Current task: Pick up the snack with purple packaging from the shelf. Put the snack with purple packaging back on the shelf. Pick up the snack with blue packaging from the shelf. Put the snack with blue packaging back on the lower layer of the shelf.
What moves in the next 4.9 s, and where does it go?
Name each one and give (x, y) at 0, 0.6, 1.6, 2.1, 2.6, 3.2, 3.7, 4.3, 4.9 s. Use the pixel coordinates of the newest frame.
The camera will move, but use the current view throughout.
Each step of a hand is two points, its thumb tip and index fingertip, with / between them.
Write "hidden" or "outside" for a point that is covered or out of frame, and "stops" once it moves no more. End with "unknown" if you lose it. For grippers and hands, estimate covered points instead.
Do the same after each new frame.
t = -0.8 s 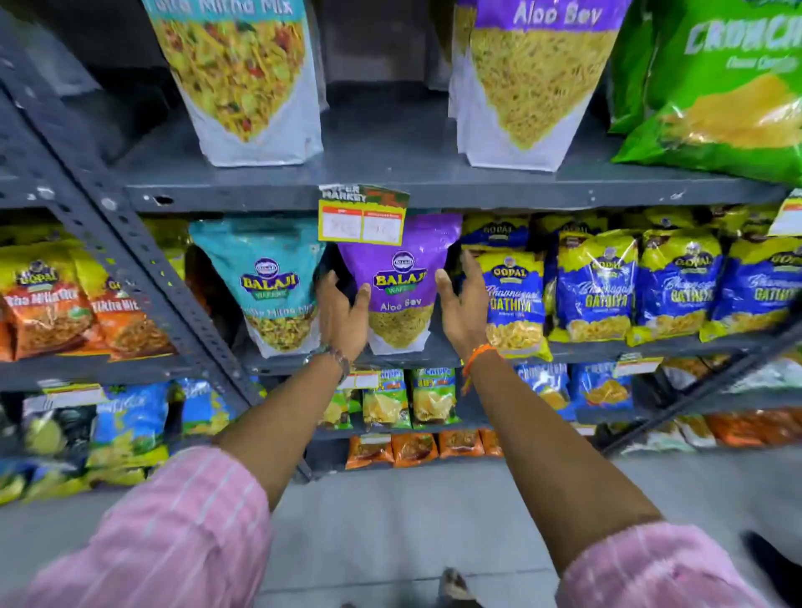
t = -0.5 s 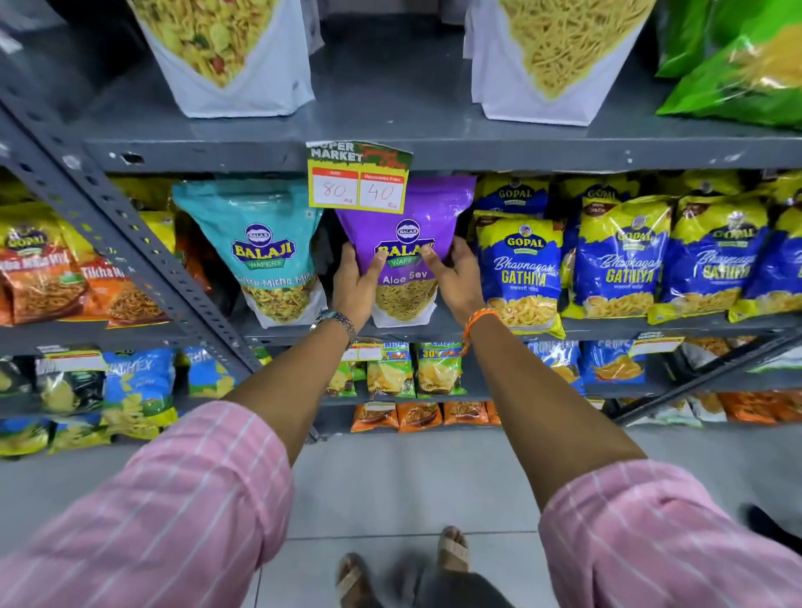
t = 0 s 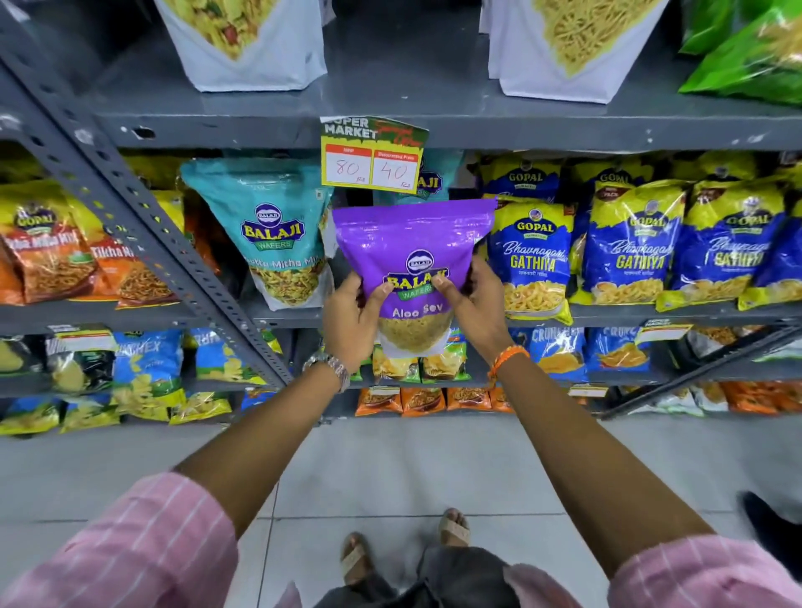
purple Balaji Aloo Sev pouch: (414, 276) (444, 138) outside outside stops
teal-blue Balaji Khatta Mitha Mix pouch: (244, 35) (244, 35) (244, 35) (244, 35) outside outside (341, 271) (407, 251) (412, 238)
left hand: (389, 276)/(376, 284) (389, 122)/(377, 141) outside outside outside outside (296, 331)/(282, 284) (381, 288)/(376, 267) (391, 269)/(380, 245)
right hand: (441, 279)/(452, 265) (495, 129)/(504, 105) outside (207, 15)/outside outside (162, 24)/outside (337, 345)/(362, 282) (411, 303)/(429, 265) (429, 278)/(443, 247)

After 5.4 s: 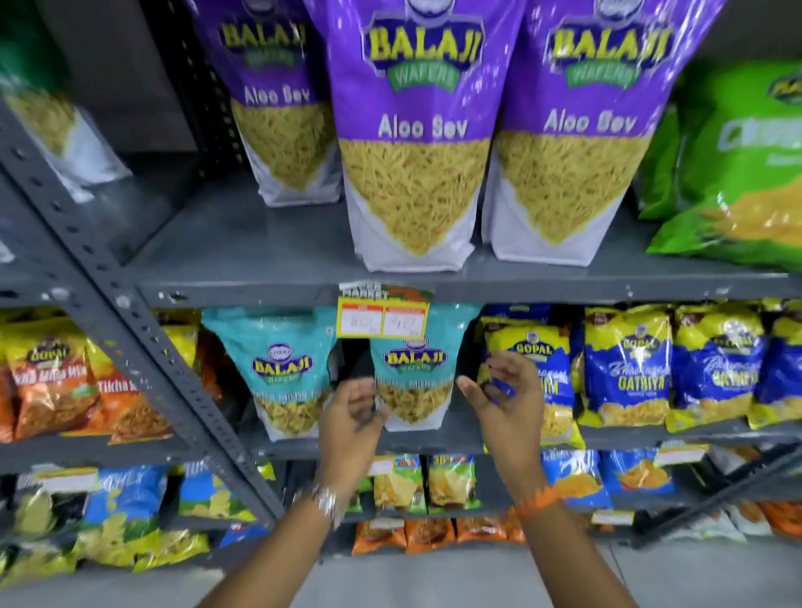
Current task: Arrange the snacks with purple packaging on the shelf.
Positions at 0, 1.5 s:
purple Balaji Aloo Sev pouch: (417, 113) (282, 124)
left hand: (389, 412)/(379, 383) (237, 212)/(213, 164)
right hand: (461, 381)/(494, 358) (278, 200)/(302, 164)

